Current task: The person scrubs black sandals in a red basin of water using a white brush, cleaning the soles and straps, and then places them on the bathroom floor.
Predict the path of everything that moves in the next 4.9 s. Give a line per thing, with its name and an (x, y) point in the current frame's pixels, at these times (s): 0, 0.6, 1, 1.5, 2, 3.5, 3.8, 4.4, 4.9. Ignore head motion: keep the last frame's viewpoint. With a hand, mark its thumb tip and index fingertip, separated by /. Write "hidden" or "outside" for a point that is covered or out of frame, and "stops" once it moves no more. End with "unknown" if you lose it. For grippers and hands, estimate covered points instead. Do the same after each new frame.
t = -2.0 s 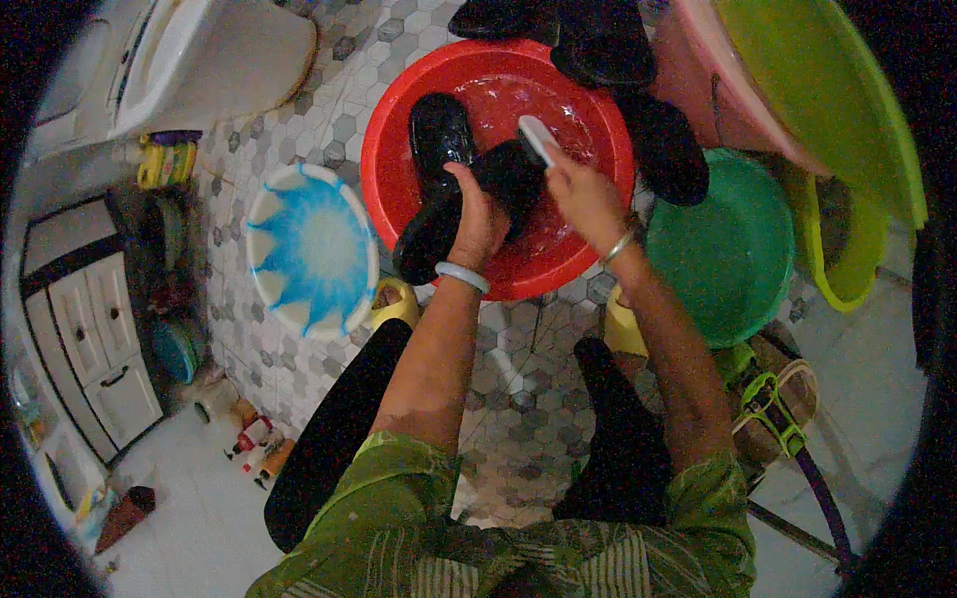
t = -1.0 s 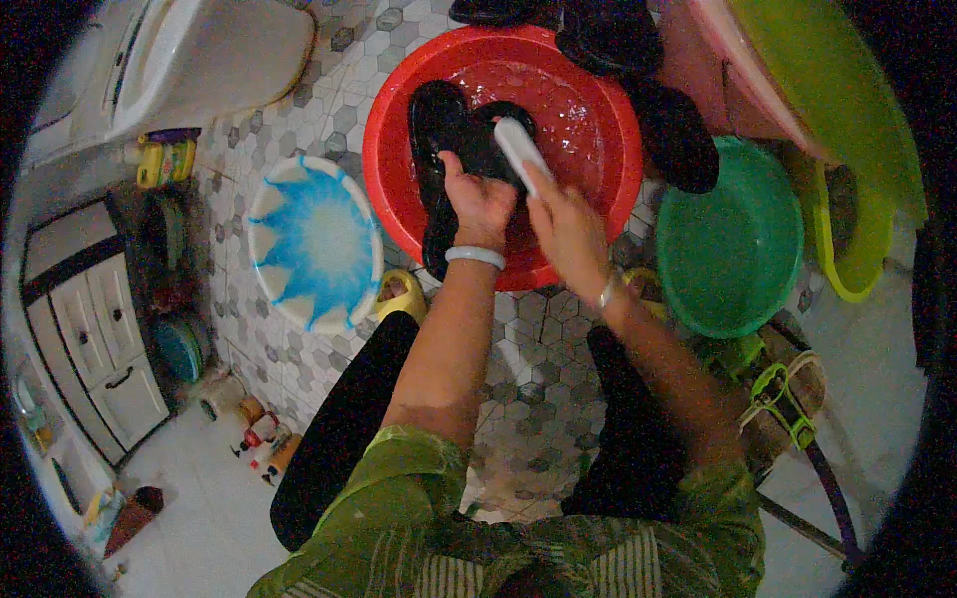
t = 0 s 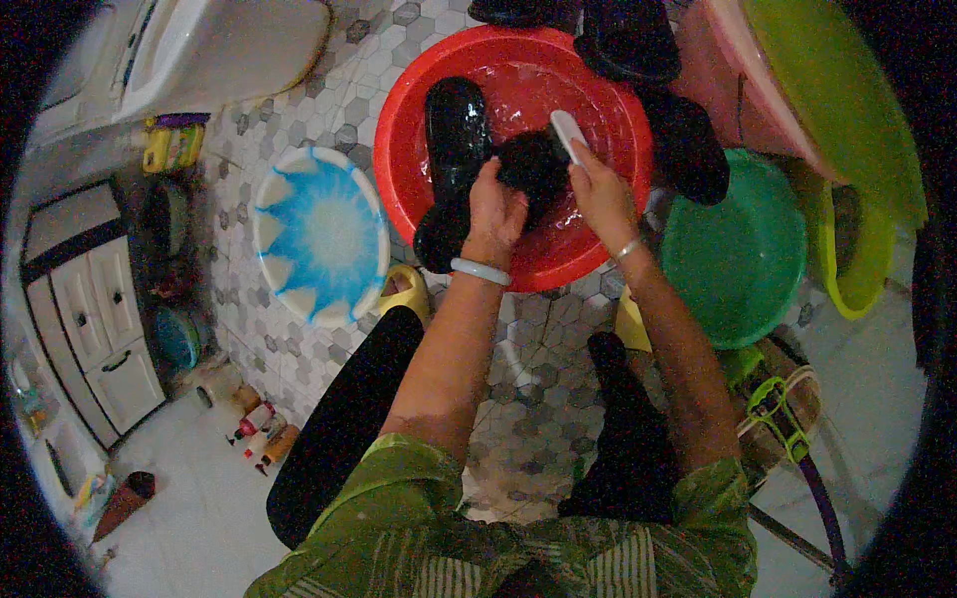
white scrub brush: (570, 139) (527, 188) (530, 201) (546, 193) (527, 168) (493, 188) (546, 142) (520, 136) (545, 121)
black slide sandal: (493, 194) (496, 192) (479, 180) (497, 175) (483, 178) (525, 197) (516, 195) (500, 173) (508, 174)
left hand: (487, 154)/(516, 156) (450, 159)/(509, 166) (434, 139)/(516, 133) (433, 134)/(512, 128) (495, 151)/(523, 161) (459, 233)/(453, 213) (462, 222)/(450, 203) (462, 199)/(447, 181) (459, 201)/(454, 174)
right hand: (572, 170)/(573, 144) (545, 228)/(536, 191) (568, 239)/(552, 206) (561, 232)/(543, 200) (554, 201)/(534, 170) (519, 226)/(509, 187) (540, 183)/(538, 154) (535, 180)/(525, 141) (561, 153)/(552, 124)

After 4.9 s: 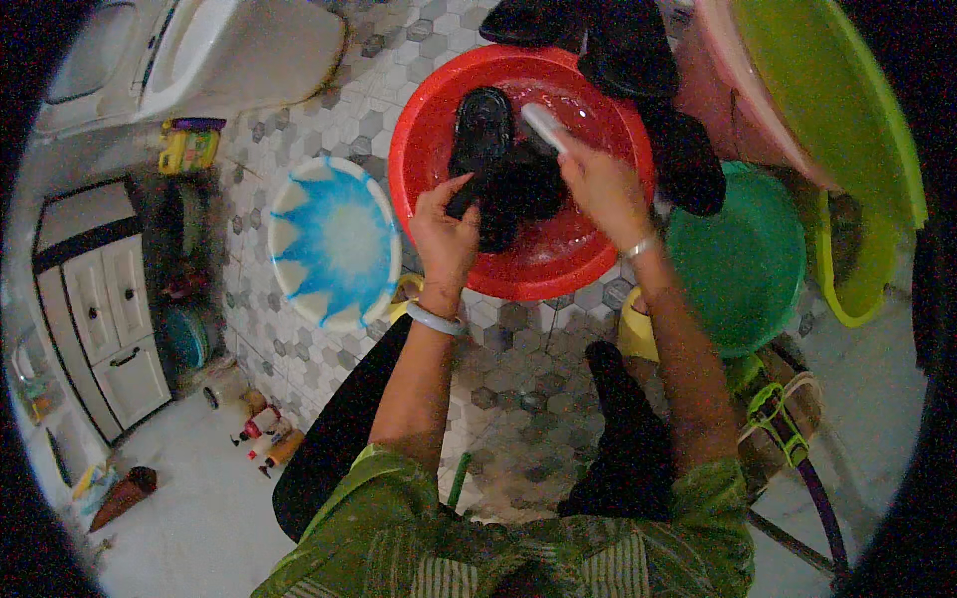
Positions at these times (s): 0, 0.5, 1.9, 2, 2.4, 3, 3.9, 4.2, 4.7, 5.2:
white scrub brush: (550, 133) (504, 172) (539, 145) (525, 163) (501, 197) (541, 118) (517, 152) (498, 146) (531, 185) (506, 200)
black slide sandal: (516, 182) (513, 185) (520, 166) (526, 163) (526, 167) (555, 149) (537, 150) (512, 153) (516, 164) (536, 172)
left hand: (470, 207)/(466, 181) (467, 213)/(460, 186) (493, 192)/(485, 153) (493, 196)/(484, 160) (502, 193)/(490, 157) (549, 172)/(526, 129) (517, 163)/(506, 130) (539, 172)/(488, 131) (545, 185)/(481, 122) (538, 185)/(477, 154)
right hand: (566, 162)/(557, 135) (540, 204)/(528, 171) (548, 211)/(535, 163) (547, 229)/(528, 181) (533, 253)/(511, 206) (571, 173)/(554, 123) (537, 227)/(519, 173) (531, 213)/(515, 158) (559, 249)/(543, 197) (545, 253)/(516, 212)

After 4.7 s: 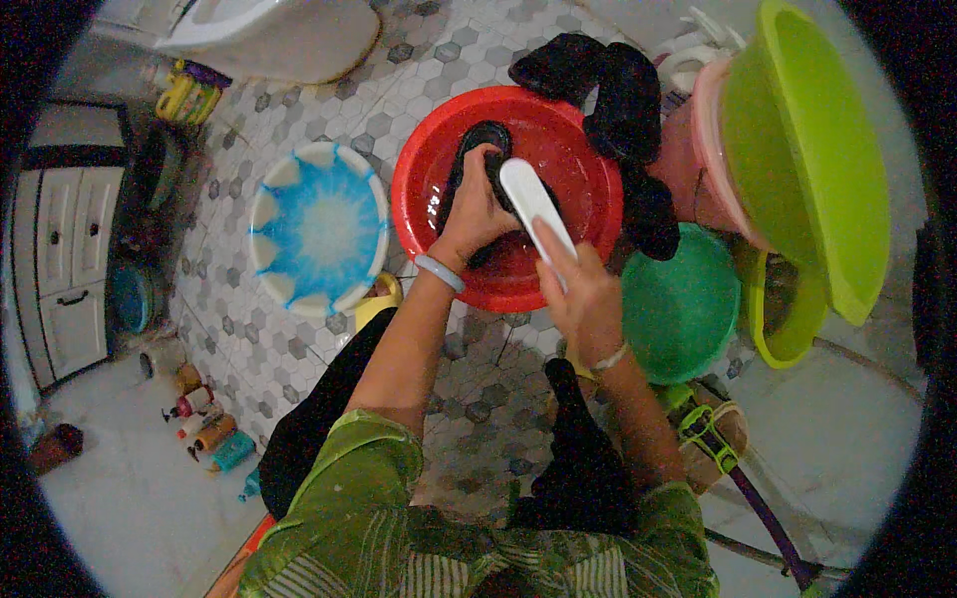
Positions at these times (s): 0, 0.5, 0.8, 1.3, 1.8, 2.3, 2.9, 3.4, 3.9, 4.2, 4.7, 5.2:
white scrub brush: (535, 209) (508, 218) (544, 222) (496, 230) (516, 233) (566, 221) (510, 251) (563, 213) (529, 205) (538, 233) (551, 224) (561, 240)
black slide sandal: (516, 191) (525, 203) (515, 192) (522, 183) (518, 190) (519, 194) (519, 189) (518, 193) (522, 197) (535, 193) (542, 195) (547, 195)
left hand: (535, 214)/(496, 151) (526, 213)/(477, 177) (495, 196)/(455, 175) (435, 177)/(472, 169) (463, 210)/(475, 209) (464, 214)/(475, 215) (464, 216)/(476, 212) (462, 216)/(471, 217) (493, 234)/(509, 227) (492, 199)/(513, 210) (535, 176)/(540, 183) (510, 187)/(517, 193)
right hand: (546, 263)/(544, 220) (529, 267)/(517, 229) (550, 270)/(550, 234) (519, 273)/(509, 243) (540, 283)/(536, 246) (564, 265)/(567, 233) (534, 291)/(532, 256) (558, 255)/(563, 221) (536, 248)/(540, 213) (554, 268)/(559, 238) (539, 239)/(548, 230) (557, 279)/(567, 241)

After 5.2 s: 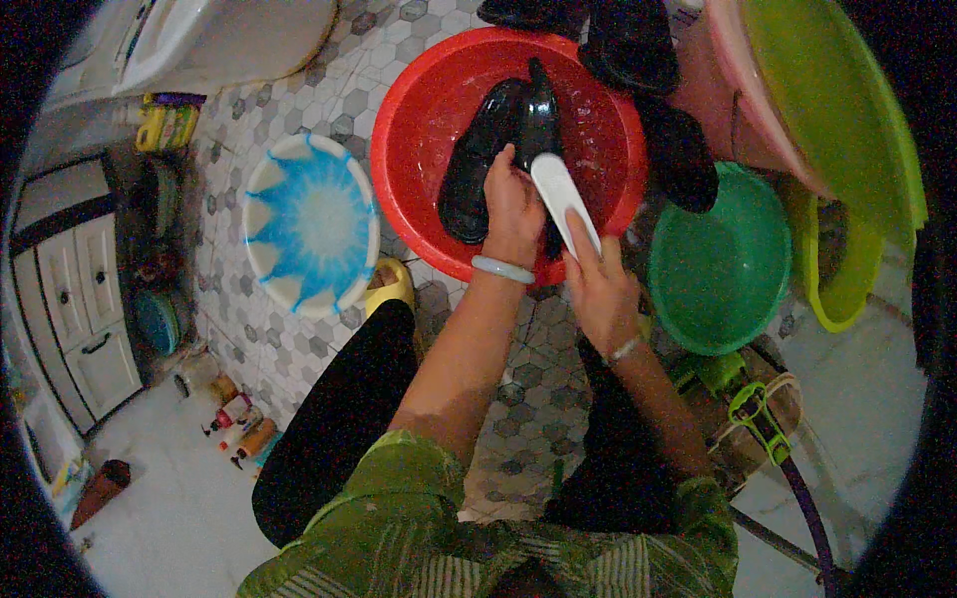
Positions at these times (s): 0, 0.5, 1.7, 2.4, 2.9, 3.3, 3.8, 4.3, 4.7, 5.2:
white scrub brush: (564, 202) (554, 137) (562, 138) (596, 148) (584, 103) (592, 163) (577, 189) (581, 146) (566, 147) (577, 142)
black slide sandal: (541, 147) (523, 136) (488, 137) (484, 144) (486, 149) (487, 157) (492, 155) (493, 177) (484, 174) (469, 155)
left hand: (495, 144)/(504, 150) (495, 134)/(508, 137) (482, 172)/(467, 150) (500, 197)/(478, 166) (493, 193)/(476, 164) (477, 181)/(462, 158) (516, 165)/(495, 148) (540, 184)/(506, 165) (534, 180)/(505, 158) (513, 160)/(483, 140)
right hand: (565, 250)/(572, 203) (558, 197)/(566, 145) (567, 214)/(586, 158) (627, 217)/(627, 164) (581, 144)/(590, 117) (602, 211)/(609, 168) (576, 245)/(587, 195) (586, 199)/(592, 156) (576, 196)/(585, 153) (588, 184)/(591, 152)

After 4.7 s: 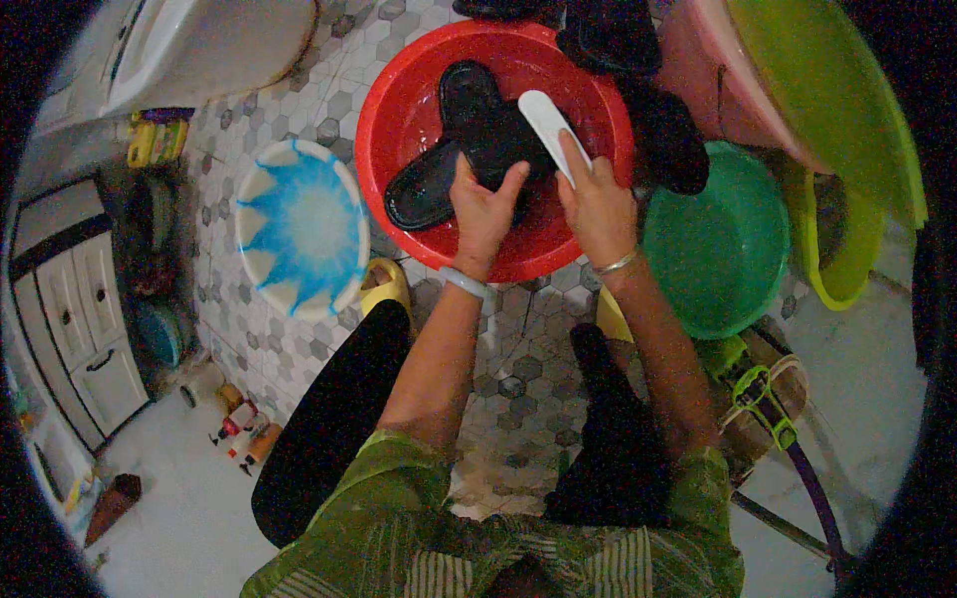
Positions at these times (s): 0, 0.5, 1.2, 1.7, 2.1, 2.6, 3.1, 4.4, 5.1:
white scrub brush: (553, 133) (564, 128) (542, 156) (536, 117) (515, 182) (592, 176) (599, 175) (548, 192) (565, 186)
black slide sandal: (473, 164) (456, 146) (426, 116) (415, 124) (470, 94) (535, 133) (559, 151) (514, 151) (511, 142)
black slide sandal: (471, 108) (471, 108) (471, 108) (471, 108) (471, 108) (471, 108) (481, 156) (406, 94) (414, 171)
left hand: (523, 168)/(493, 148) (499, 148)/(470, 131) (403, 136)/(417, 113) (387, 131)/(409, 111) (450, 104)/(462, 93) (522, 124)/(526, 129) (470, 162)/(453, 158) (441, 195)/(450, 161) (481, 203)/(454, 191)
right hand: (566, 182)/(572, 138) (577, 169)/(579, 137) (557, 208)/(551, 173) (562, 186)/(548, 152) (520, 201)/(525, 176) (579, 219)/(600, 173) (579, 207)/(601, 165) (522, 193)/(530, 176) (574, 217)/(581, 192)

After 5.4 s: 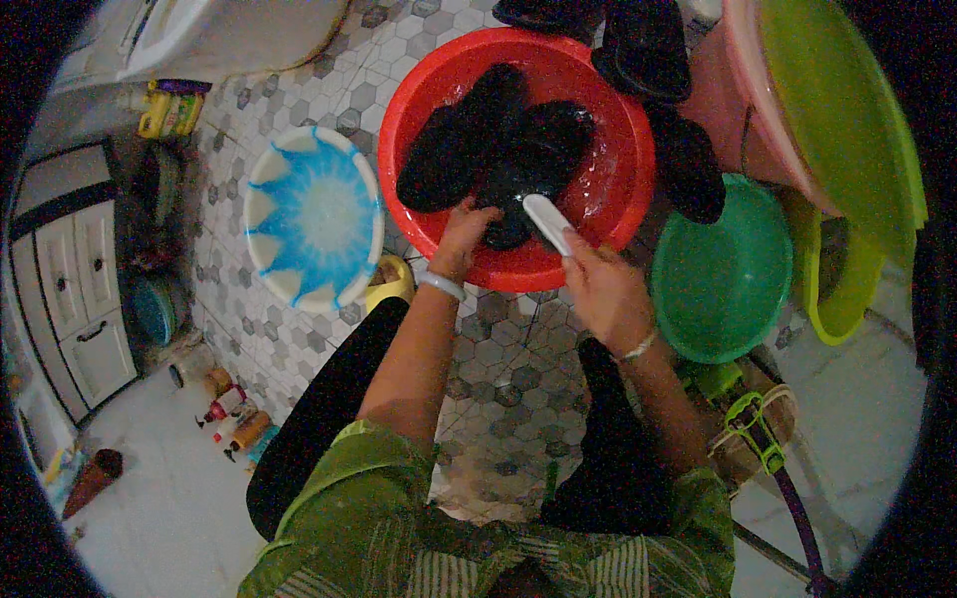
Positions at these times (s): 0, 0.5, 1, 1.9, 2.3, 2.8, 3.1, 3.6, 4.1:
white scrub brush: (549, 224) (524, 217) (554, 203) (526, 182) (523, 217) (544, 195) (566, 151) (538, 165) (521, 175)
left hand: (501, 215)/(489, 195) (479, 208)/(519, 197) (478, 192)/(512, 178) (489, 197)/(518, 185) (482, 198)/(514, 187) (486, 204)/(518, 190) (501, 203)/(532, 193) (481, 210)/(515, 198) (485, 216)/(518, 206)
right hand: (568, 261)/(573, 228) (537, 246)/(540, 212) (563, 246)/(566, 214) (539, 221)/(540, 189) (541, 251)/(541, 213) (550, 226)/(562, 198) (561, 172)/(573, 154) (535, 187)/(548, 178) (522, 206)/(531, 181)

